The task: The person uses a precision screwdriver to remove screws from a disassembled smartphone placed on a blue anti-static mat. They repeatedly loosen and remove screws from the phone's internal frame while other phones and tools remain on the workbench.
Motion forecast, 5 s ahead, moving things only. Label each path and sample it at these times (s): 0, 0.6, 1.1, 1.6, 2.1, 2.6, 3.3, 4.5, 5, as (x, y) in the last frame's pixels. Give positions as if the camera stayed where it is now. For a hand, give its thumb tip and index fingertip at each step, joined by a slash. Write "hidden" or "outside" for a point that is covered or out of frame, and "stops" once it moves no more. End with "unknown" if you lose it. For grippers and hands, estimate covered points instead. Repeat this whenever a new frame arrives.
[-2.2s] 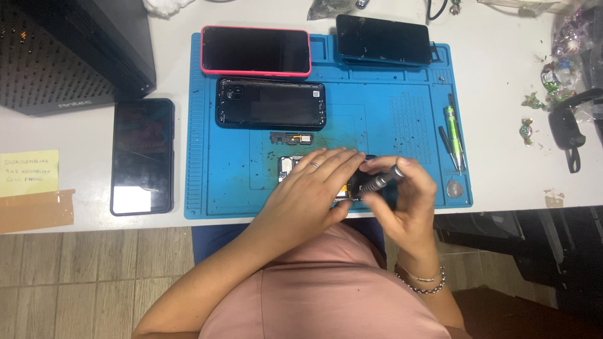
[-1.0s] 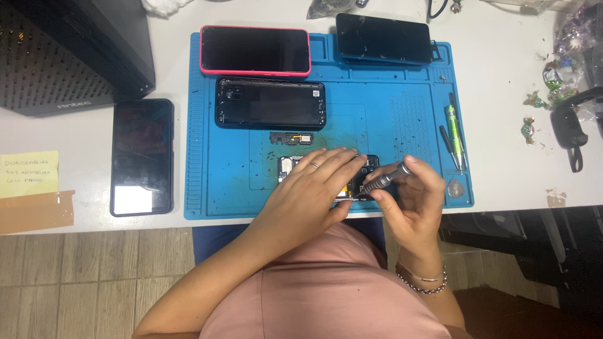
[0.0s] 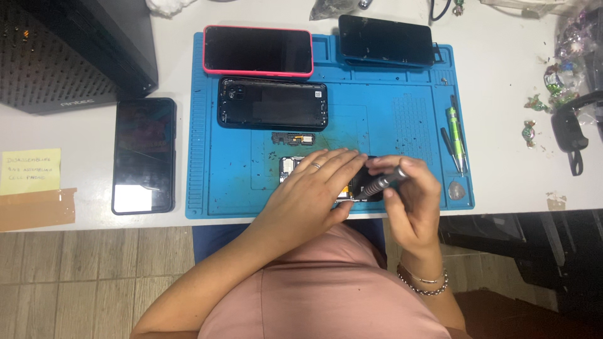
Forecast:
silver precision screwdriver: (381, 184) (379, 182) (382, 184) (385, 182) (385, 191) (367, 246) (358, 245) (368, 242) (364, 241)
left hand: (348, 204)/(365, 160) (348, 206)/(364, 159) (349, 204)/(364, 160) (348, 205)/(365, 161) (349, 206)/(357, 180) (351, 200)/(360, 177) (354, 199)/(361, 176) (356, 199)/(368, 162) (359, 197)/(369, 158)
right hand: (387, 189)/(405, 161) (367, 197)/(402, 158) (385, 191)/(404, 164) (374, 195)/(410, 162) (370, 201)/(409, 171) (357, 237)/(362, 241) (352, 242)/(356, 247) (358, 235)/(367, 239) (359, 238)/(363, 241)

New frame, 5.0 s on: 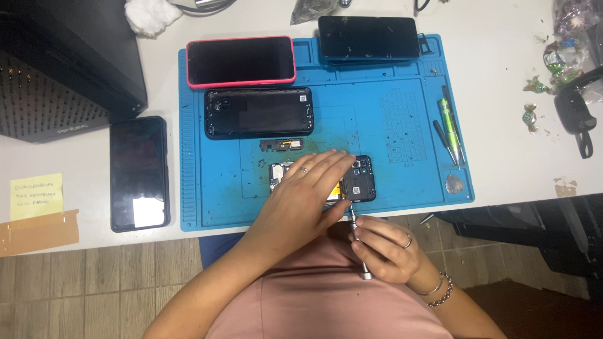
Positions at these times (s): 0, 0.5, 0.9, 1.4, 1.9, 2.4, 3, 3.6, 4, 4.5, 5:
silver precision screwdriver: (358, 244) (365, 247) (431, 213) (412, 148) (407, 150) (401, 151) (395, 153) stops
right hand: (354, 241)/(356, 244) (356, 242)/(363, 247) (409, 201)/(470, 202) (403, 152)/(442, 123) (398, 157)/(434, 128) (396, 161)/(423, 129) (398, 164)/(414, 131) (399, 159)/(417, 123) (379, 161)/(417, 126) (377, 166)/(420, 127) (387, 170)/(421, 131)

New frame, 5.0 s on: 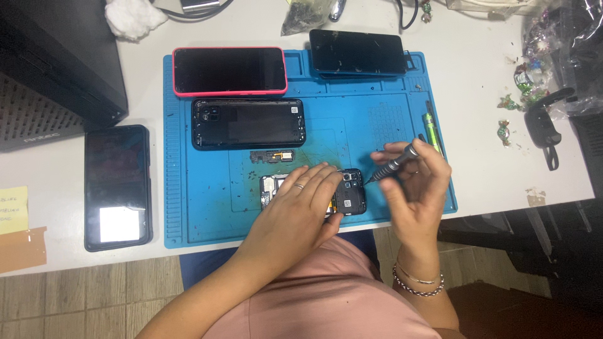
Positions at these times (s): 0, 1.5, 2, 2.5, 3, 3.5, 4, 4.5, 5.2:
right hand: (383, 183)/(416, 146) (388, 174)/(424, 145) (401, 176)/(418, 153) (400, 170)/(418, 148) (402, 173)/(417, 151) (403, 173)/(418, 151) (404, 175)/(418, 151) (384, 174)/(416, 143) (392, 167)/(429, 139)

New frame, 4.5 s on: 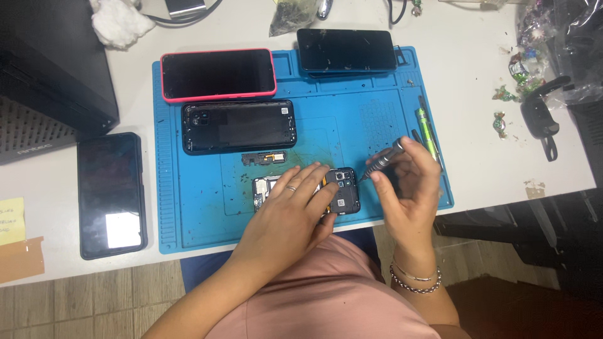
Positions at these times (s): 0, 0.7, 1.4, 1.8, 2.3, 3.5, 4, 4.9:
silver precision screwdriver: (383, 161) (390, 156) (391, 155) (403, 155) (406, 156) stops
left hand: (333, 213)/(335, 187) (334, 213)/(336, 187) (339, 214)/(337, 189) (341, 212)/(338, 188) (340, 214)/(345, 162) (338, 212)/(344, 164) (339, 213)/(343, 170) (338, 220)/(348, 160)
right hand: (373, 173)/(404, 141) (382, 165)/(418, 136) (386, 158)/(419, 129) (395, 160)/(433, 132) (397, 162)/(437, 134) stops

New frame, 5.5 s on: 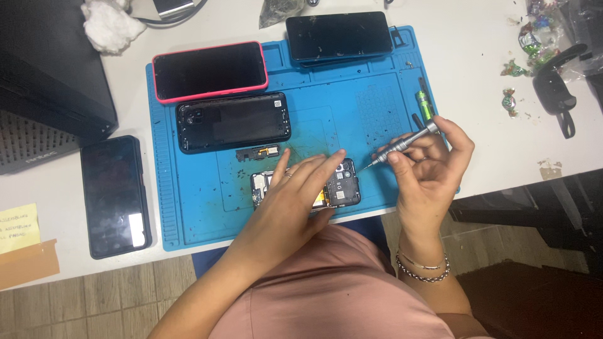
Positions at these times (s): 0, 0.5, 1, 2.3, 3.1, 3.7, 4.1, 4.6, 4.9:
silver precision screwdriver: (401, 146) (389, 178) (368, 251) (392, 154) (374, 147) (374, 149) (373, 146) stops
left hand: (327, 210)/(345, 155) (336, 208)/(342, 154) (338, 200)/(338, 173) (337, 201)/(336, 180) stops
right hand: (391, 151)/(437, 122) (379, 187)/(418, 162) (372, 259)/(371, 261) (383, 161)/(421, 129) (361, 162)/(387, 119) (382, 155)/(386, 122) (362, 164)/(385, 117) (356, 169)/(386, 117) (366, 159)/(383, 113)

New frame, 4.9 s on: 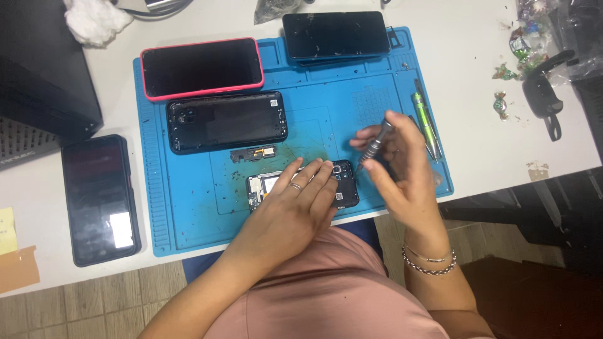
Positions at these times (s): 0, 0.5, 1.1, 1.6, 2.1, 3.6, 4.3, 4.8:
silver precision screwdriver: (375, 145) (377, 143) (412, 155) (366, 217) (365, 220) (364, 219) (391, 201) (366, 171)
left hand: (336, 205)/(335, 180) (336, 206)/(334, 180) (337, 206)/(336, 181) (331, 209)/(335, 180) (320, 218)/(326, 200) (327, 219)/(335, 183) (324, 214)/(336, 184) (325, 208)/(337, 187)
right hand: (367, 162)/(385, 116) (360, 163)/(384, 117) (401, 160)/(441, 129) (352, 213)/(350, 200) (352, 208)/(352, 202) (351, 207)/(350, 201) (400, 212)/(366, 194) (356, 193)/(391, 153)

